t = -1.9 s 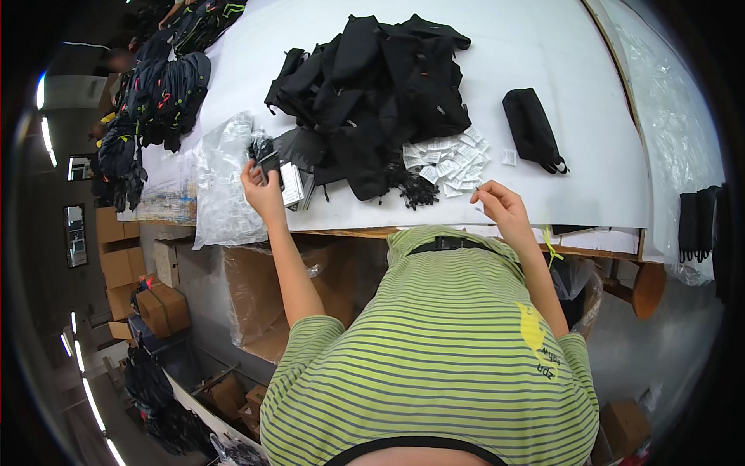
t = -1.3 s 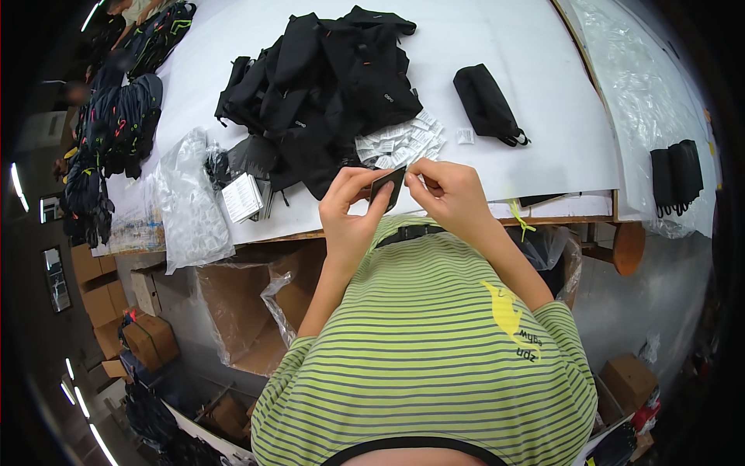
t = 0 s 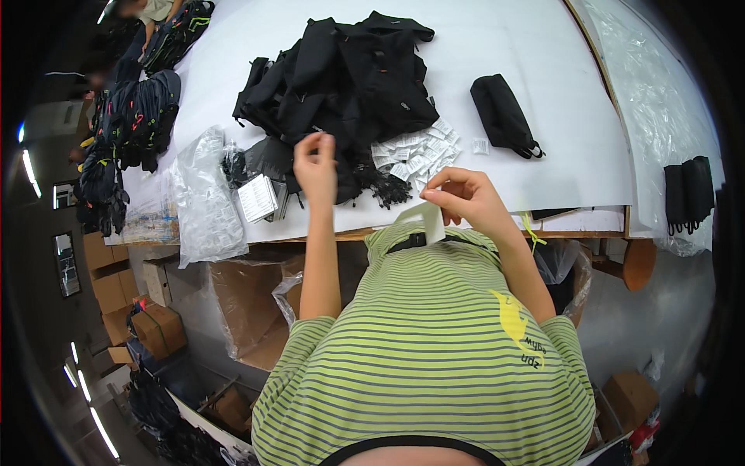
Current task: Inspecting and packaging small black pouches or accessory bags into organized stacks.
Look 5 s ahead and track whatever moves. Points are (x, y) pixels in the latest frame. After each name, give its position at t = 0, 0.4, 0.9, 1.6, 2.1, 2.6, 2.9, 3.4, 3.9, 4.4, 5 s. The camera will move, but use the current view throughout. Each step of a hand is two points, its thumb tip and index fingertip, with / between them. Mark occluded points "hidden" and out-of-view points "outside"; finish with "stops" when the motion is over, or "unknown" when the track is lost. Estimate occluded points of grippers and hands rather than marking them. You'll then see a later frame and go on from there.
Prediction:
black zippered pouch: (342, 172) (328, 165) (412, 194) (442, 196) (435, 198) (431, 194) (428, 198) (430, 218) (438, 210) (460, 230) (425, 207)
black and white hang tag: (423, 220) (442, 210) (445, 230) (472, 236) (453, 245) (460, 232) (460, 232) (455, 234) (486, 244) (489, 257) (494, 273)
left hand: (332, 139)/(325, 145) (296, 133)/(294, 135) (404, 194)/(404, 179) (402, 195)/(400, 193) (416, 203)/(416, 201) (434, 213)/(431, 215) (432, 212)/(430, 214) (433, 215)/(427, 211) (480, 258)/(475, 250) (449, 239)/(451, 227) (411, 226)/(422, 215)
right hand: (425, 201)/(426, 206) (433, 197)/(433, 199) (428, 200)/(428, 194) (467, 190)/(473, 183) (443, 232)/(447, 225) (448, 205)/(446, 206) (447, 205)/(444, 205) (444, 211)/(444, 210) (431, 195)/(446, 193) (452, 218)/(455, 211) (466, 222)/(470, 213)

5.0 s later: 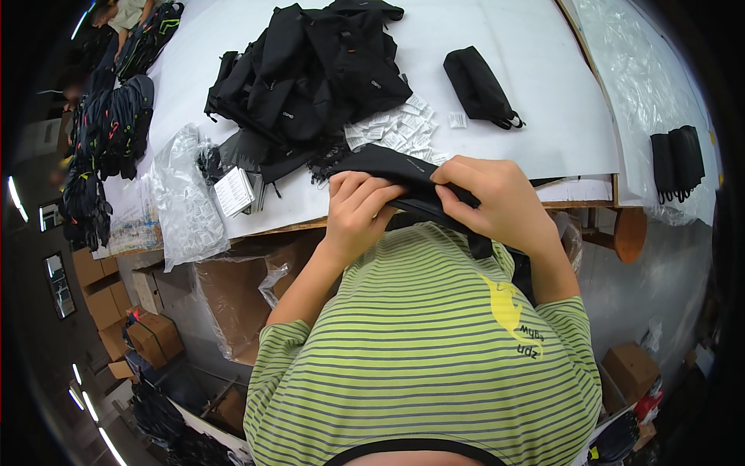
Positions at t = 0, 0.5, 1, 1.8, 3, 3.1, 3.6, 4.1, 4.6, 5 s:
black zippered pouch: (402, 181) (398, 210) (370, 188) (404, 218) (405, 188) (407, 188) (436, 157) (377, 138) (398, 153) (404, 163)
black and white hang tag: (480, 245) (458, 232) (439, 222) (492, 98) hidden hidden hidden hidden hidden hidden
black tag string: hidden hidden (420, 191) (464, 152) hidden hidden hidden hidden hidden hidden
white silica gel packet: hidden hidden hidden hidden hidden (372, 123) (399, 109) hidden hidden hidden
left hand: (389, 202)/(399, 189) (379, 221)/(367, 213) (357, 205)/(363, 196) (391, 242)/(387, 232) (376, 125)/(374, 117) (376, 129)/(373, 115) (385, 111)/(384, 106) (360, 133)/(373, 123) (385, 130)/(387, 120) (400, 131)/(406, 129)
right hand: (445, 191)/(448, 181) (442, 242)/(431, 188) (438, 200)/(440, 192) (513, 112)/(496, 118) (436, 212)/(443, 196) (439, 210)/(446, 196) (460, 178)/(466, 170) (425, 160)/(424, 142) (449, 120)/(429, 118) (439, 128)/(444, 119)

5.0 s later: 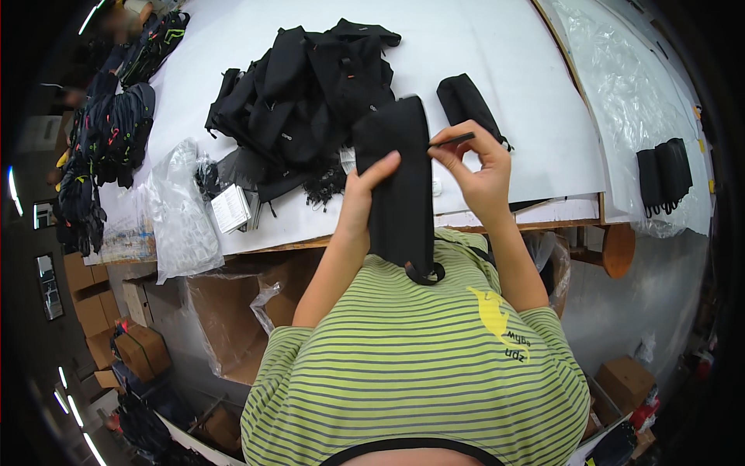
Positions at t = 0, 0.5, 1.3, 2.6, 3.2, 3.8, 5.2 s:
black zippered pouch: (399, 186) (360, 160) (396, 183) (496, 108) stops
black and white hang tag: hidden hidden hidden (232, 205) (232, 205) (229, 209) (370, 194)
black tag string: hidden hidden hidden hidden (392, 194) (430, 189) (393, 185)
left hand: (396, 156)/(401, 154) (342, 128)/(359, 130) (361, 187)/(339, 141) (324, 177)/(324, 177) (390, 209)/(389, 221) (241, 193)/(204, 197) (383, 199)/(382, 188)
right hand: (433, 154)/(437, 145) (403, 228)/(404, 217) (431, 187)/(420, 156) (455, 157)/(452, 143) (405, 160)/(392, 166) (436, 171)/(433, 189) (397, 193)/(402, 194)

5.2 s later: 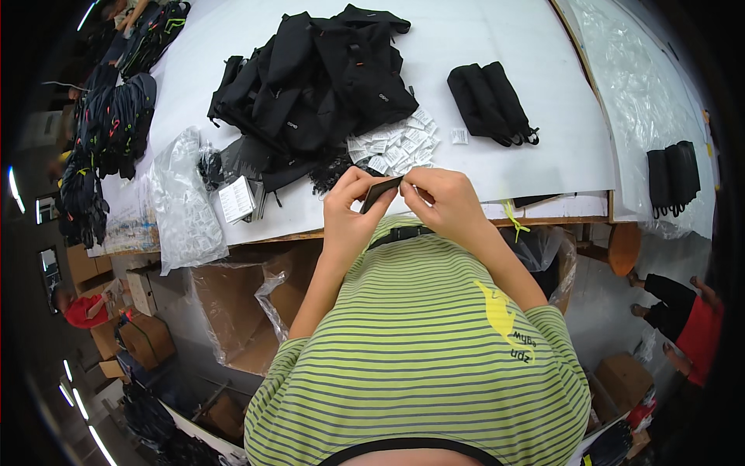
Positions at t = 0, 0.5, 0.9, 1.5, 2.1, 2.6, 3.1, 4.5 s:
black zippered pouch: (375, 86) (375, 86) (375, 86) (375, 86) (378, 92) (409, 132) (406, 137) (414, 237)
black and white hang tag: (381, 192) (401, 212) (398, 210) (425, 153) (466, 182) (420, 178) (429, 167) hidden
black tag string: (403, 178) (403, 184) (403, 188) hidden hidden hidden (433, 151) (459, 183)
left hand: (392, 193)/(391, 181) (384, 187)/(391, 192) (397, 186)/(397, 189) (396, 130)/(393, 134) (379, 76)/(374, 73) (401, 154)/(404, 147) (380, 147)/(381, 146) (418, 199)/(434, 183)
right hand: (406, 187)/(412, 188) (409, 198)/(412, 192) (407, 196)/(411, 191) (417, 174)/(419, 178) (438, 160)/(437, 161) (417, 160)/(419, 157) (445, 149)/(446, 146) (470, 143)/(464, 135)

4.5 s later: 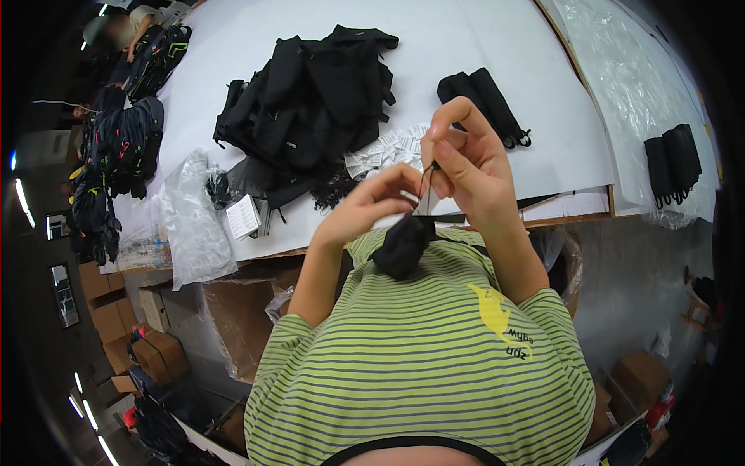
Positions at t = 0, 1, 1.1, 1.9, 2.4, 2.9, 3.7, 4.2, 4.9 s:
black zippered pouch: (404, 245) (383, 230) (388, 228) (358, 212) (411, 214) (425, 223) (431, 183) (375, 161) (411, 192)
black and white hang tag: hidden (435, 188) (430, 181) (493, 129) (468, 120) hidden hidden hidden hidden
black tag string: (427, 186) hidden hidden (437, 157) hidden hidden hidden hidden hidden
left hand: (404, 207)/(419, 191) (366, 243)/(364, 231) (368, 246)/(365, 234) (342, 232)/(330, 225) (397, 234)/(385, 223) (412, 220)/(409, 207) (400, 165)/(397, 156) (363, 156)/(363, 143) (413, 168)/(415, 161)
right hand: (433, 148)/(428, 141) (474, 167)/(438, 137) (457, 178)/(422, 146) (489, 148)/(486, 149) (476, 120)/(473, 138) (430, 217)/(440, 207) (450, 206)/(456, 197) (421, 176)/(425, 173) (438, 131)/(443, 123)

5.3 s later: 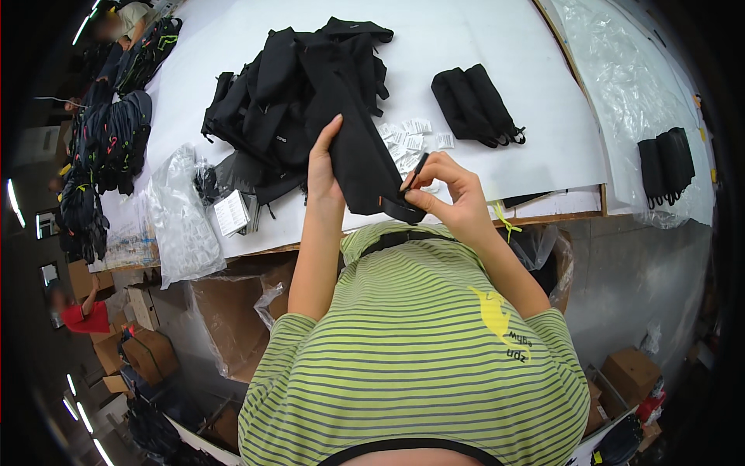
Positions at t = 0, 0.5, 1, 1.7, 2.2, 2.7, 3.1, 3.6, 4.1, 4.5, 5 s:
black zippered pouch: (359, 146) (398, 159) (395, 201) (507, 101) stops
black and white hang tag: hidden hidden hidden (231, 214) (231, 214) (231, 214) (229, 208) (232, 213) (347, 261) (340, 266) (368, 218)
black tag string: hidden hidden hidden (336, 210) (369, 173) (419, 159) (421, 192) hidden hidden hidden (382, 193)
left hand: (338, 119)/(355, 120) (350, 157)/(346, 148) (355, 191)/(361, 179) (342, 207)/(338, 206) (369, 187)/(369, 189) (315, 176)/(303, 170) (244, 202)/(208, 206) (221, 221)/(209, 219) (362, 251)/(366, 247) (364, 269)/(366, 256) (372, 211)/(372, 196)
right hand: (410, 199)/(412, 190) (416, 185)/(407, 156) (446, 183)/(440, 173) (514, 132)/(515, 118) (377, 183)/(368, 192) (423, 147)/(414, 168) (424, 186)/(423, 201) (414, 194)/(414, 206) (413, 191)/(414, 201) (406, 199)/(406, 208) (386, 202)/(393, 206)

